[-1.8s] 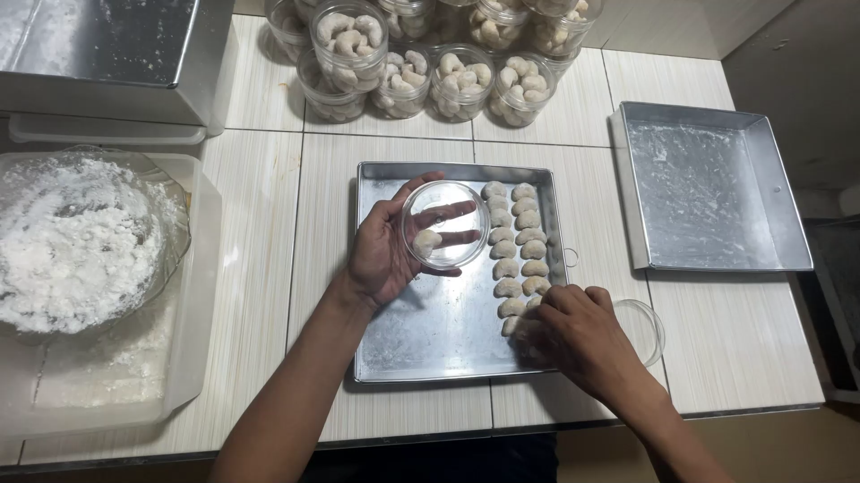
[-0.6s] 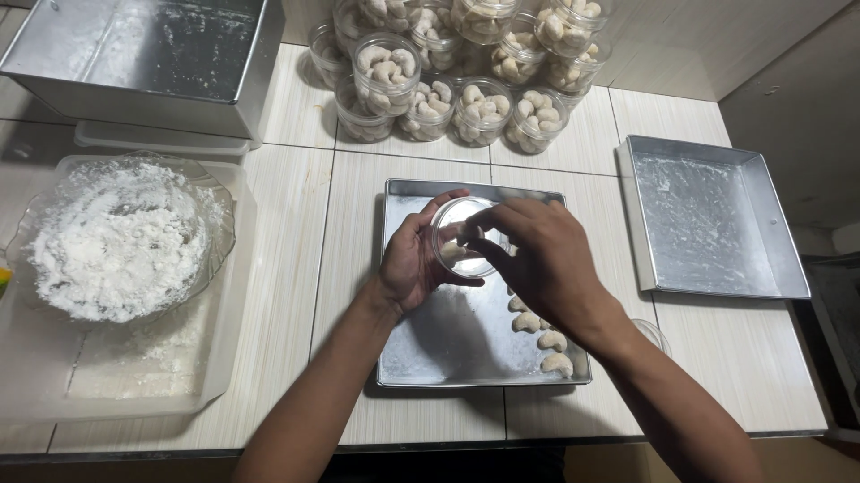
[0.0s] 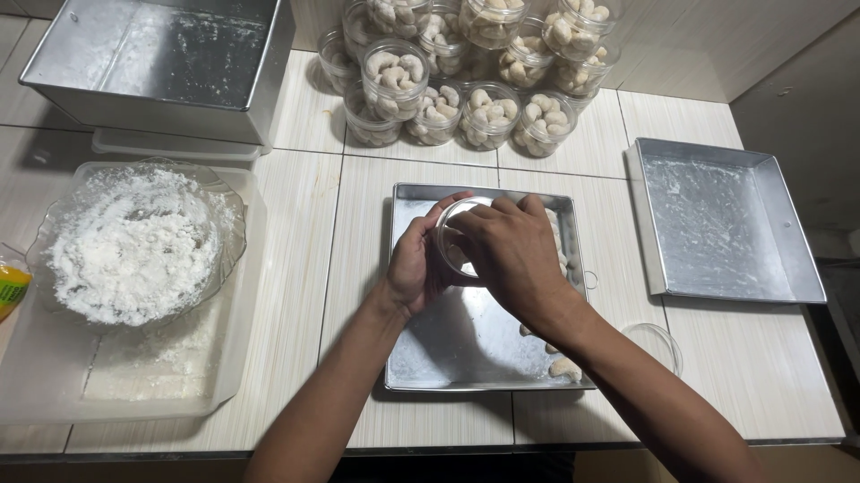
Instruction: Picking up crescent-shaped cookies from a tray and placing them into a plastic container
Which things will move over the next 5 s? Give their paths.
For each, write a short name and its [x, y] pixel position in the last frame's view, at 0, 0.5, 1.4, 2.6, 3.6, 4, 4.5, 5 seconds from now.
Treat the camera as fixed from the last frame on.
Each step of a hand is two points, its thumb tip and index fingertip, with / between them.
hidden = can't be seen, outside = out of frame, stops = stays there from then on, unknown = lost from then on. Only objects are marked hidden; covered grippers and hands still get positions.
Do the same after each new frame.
clear round plastic container: [470, 237] [468, 241] [471, 234] [469, 233] [460, 226] [456, 224] [467, 217] [469, 220]
crescent cookie: [466, 253] [467, 257] [460, 253] [448, 240] [439, 238] [437, 237] [446, 233] [449, 237]
crescent cookie: hidden hidden [528, 341] [458, 253] [455, 248] [454, 246] [463, 240] [467, 243]
crescent cookie: [526, 307] [526, 307] [526, 307] [526, 307] [526, 307] [526, 307] [525, 317] [541, 269]
left hand: [436, 216]/[466, 193] [433, 225]/[459, 204] [436, 208]/[467, 194] [432, 209]/[459, 192] [428, 199]/[461, 195] [422, 198]/[453, 193] [436, 201]/[448, 181] [440, 200]/[449, 180]
right hand: [467, 238]/[456, 232] [479, 248]/[463, 241] [547, 352]/[541, 340] [479, 246]/[479, 228] [530, 330]/[529, 322] [541, 319]/[541, 303] [538, 329]/[531, 315] [548, 286]/[552, 264]

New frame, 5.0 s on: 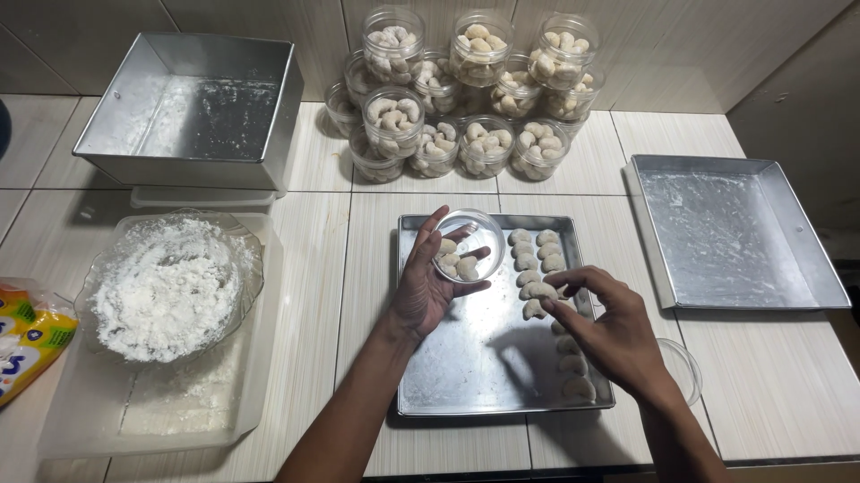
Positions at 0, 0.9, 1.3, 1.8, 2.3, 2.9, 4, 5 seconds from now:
crescent cookie: [540, 290] [471, 252] [474, 253] [478, 255] [475, 254] [476, 256] [485, 242] hidden
crescent cookie: [533, 310] [533, 310] [533, 310] [533, 310] [533, 310] [534, 311] [529, 328] [506, 252]
left hand: [436, 230]/[446, 210] [463, 250]/[456, 221] [462, 249]/[455, 213] [443, 238]/[444, 212] [436, 234]/[448, 223] [433, 233]/[454, 229] [450, 244]/[453, 219] [472, 258]/[464, 226]
right hand: [546, 305]/[548, 284] [481, 239]/[473, 235] [485, 236]/[471, 232] [514, 278]/[521, 278] [526, 343]/[538, 350] [549, 316]/[542, 297] [544, 335]/[539, 326] [508, 263]/[512, 241]

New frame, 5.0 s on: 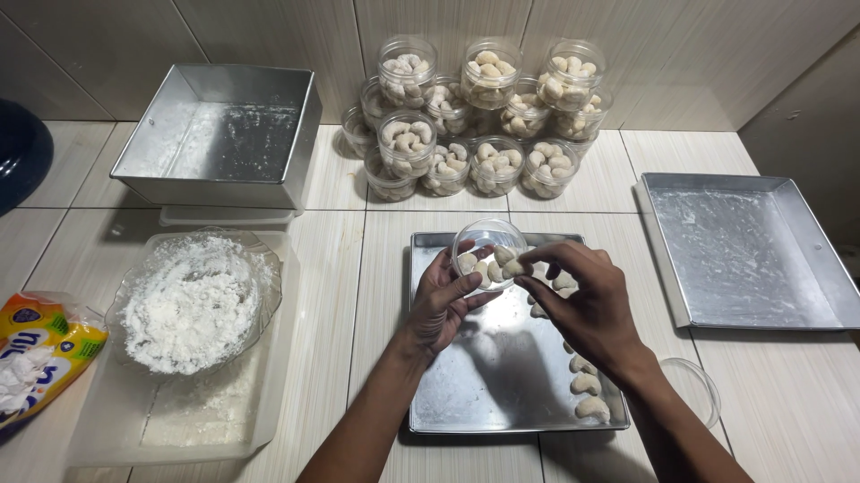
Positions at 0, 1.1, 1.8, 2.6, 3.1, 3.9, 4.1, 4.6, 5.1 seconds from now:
clear round plastic container: [488, 255] [482, 251] [464, 251] [463, 249] [470, 241] [474, 242] [475, 241] [472, 240] [464, 242]
crescent cookie: [513, 268] [496, 259] [478, 265] hidden hidden hidden hidden hidden hidden
crescent cookie: [539, 310] hidden hidden [540, 308] [534, 316] [474, 243] [473, 243] [477, 227] hidden
left hand: [480, 273]/[472, 242] [476, 266]/[470, 245] [438, 248]/[454, 239] [436, 248]/[450, 237] [456, 252]/[456, 231] [462, 252]/[457, 239] [466, 251]/[459, 240] [462, 253]/[450, 239] [443, 251]/[446, 253]
right hand: [515, 279]/[518, 257] [486, 260]/[484, 245] [523, 319]/[541, 317] [565, 316]/[552, 307] [551, 314]/[545, 310] [481, 238]/[476, 229] [470, 240]/[468, 231] [509, 267]/[515, 267] [543, 334]/[532, 321]

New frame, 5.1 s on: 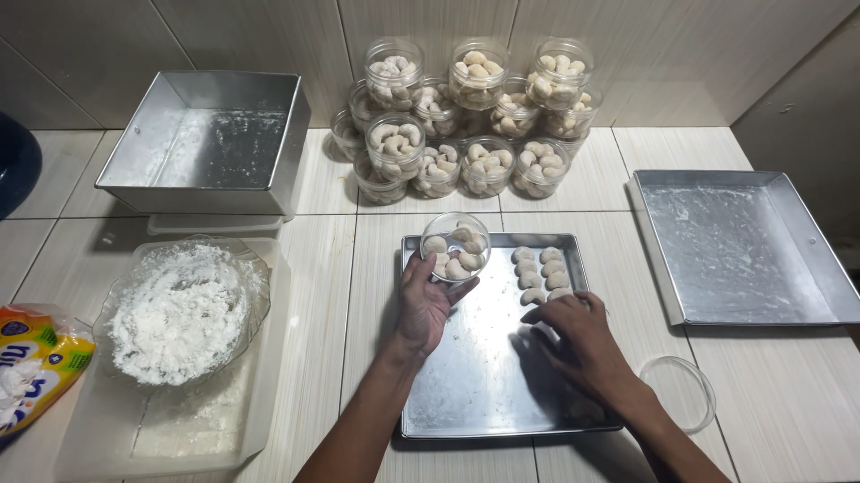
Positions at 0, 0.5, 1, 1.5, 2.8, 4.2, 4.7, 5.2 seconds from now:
crescent cookie: [533, 297] [531, 301] [525, 312] [470, 243] [456, 227] hidden hidden hidden
crescent cookie: [529, 280] [529, 280] [529, 280] [529, 280] [529, 280] [530, 286] [467, 249] [459, 249]
left hand: [433, 256]/[437, 258] [441, 255]/[442, 244] [450, 258]/[442, 238] [458, 263]/[449, 243] [434, 254]/[444, 244] [460, 266]/[441, 237] [470, 272]/[451, 239] [467, 269]/[450, 242]
right hand: [537, 337]/[525, 325] [549, 308]/[545, 302] [537, 317]/[535, 304] [477, 255]/[478, 240] [540, 335]/[524, 333] [538, 300]/[532, 275] [467, 256]/[467, 237] [459, 257]/[455, 248]

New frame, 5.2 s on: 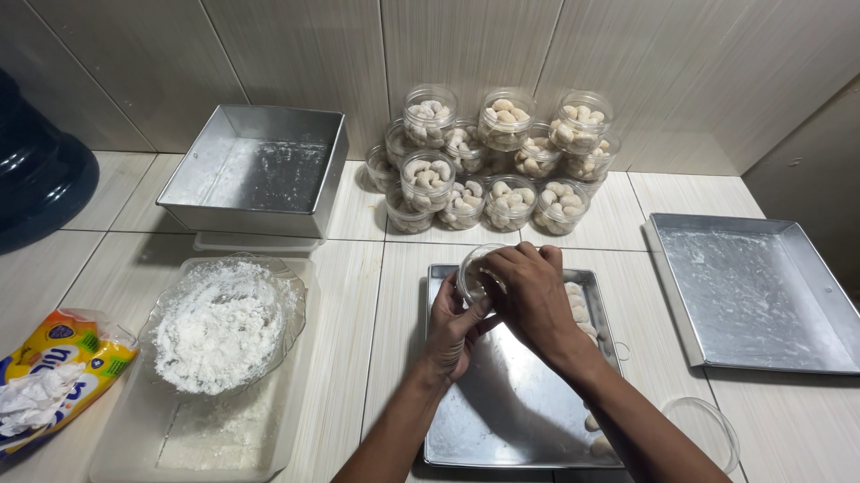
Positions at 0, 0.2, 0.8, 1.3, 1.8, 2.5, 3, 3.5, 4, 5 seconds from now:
crescent cookie: [546, 299] [546, 299] [546, 299] [548, 308] [541, 314] [498, 273] [490, 266] hidden hidden hidden
crescent cookie: [544, 288] [544, 288] [544, 288] [544, 288] [544, 288] [544, 288] [544, 288] [544, 288] [542, 289] [498, 277]
left hand: [491, 296]/[474, 270] [486, 291]/[468, 268] [449, 272]/[469, 268] [450, 273]/[473, 268] [481, 289]/[466, 265] [491, 297]/[478, 268] [480, 288]/[471, 268] [454, 275]/[464, 271] [454, 272]/[477, 266] [497, 302]/[476, 266]
right hand: [484, 284]/[480, 275] [513, 280]/[508, 266] [558, 356]/[545, 336] [569, 308]/[554, 307] [552, 309]/[550, 295] [485, 275]/[483, 263] [504, 280]/[505, 269] [561, 349]/[560, 330] [550, 290]/[542, 283] [493, 275]/[491, 263]

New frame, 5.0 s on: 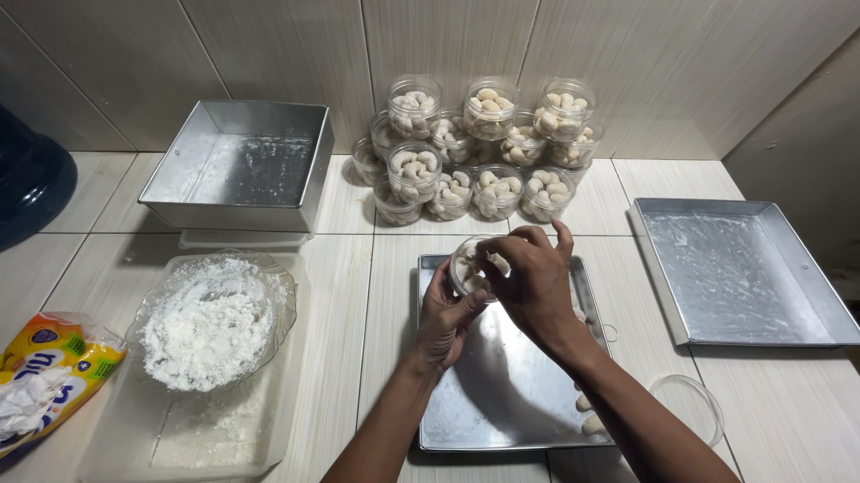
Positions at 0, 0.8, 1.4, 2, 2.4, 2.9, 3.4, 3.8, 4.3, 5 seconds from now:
crescent cookie: [563, 275] [563, 275] [563, 275] [547, 279] [537, 291] [537, 291] [531, 295] [521, 250] [480, 256] [485, 248]
left hand: [486, 289]/[465, 255] [472, 275]/[457, 254] [443, 263]/[459, 255] [459, 271]/[463, 259] [459, 275]/[458, 262] [459, 275]/[458, 262] [460, 275]/[457, 262] [468, 274]/[454, 258] [471, 277]/[456, 261] [463, 272]/[450, 261]
right hand: [482, 263]/[479, 251] [512, 279]/[506, 268] [555, 332]/[549, 306] [558, 275]/[545, 271] [551, 286]/[531, 283] [550, 295]/[533, 285] [539, 298]/[528, 283] [519, 263]/[521, 240] [474, 257]/[475, 246] [518, 323]/[522, 325]

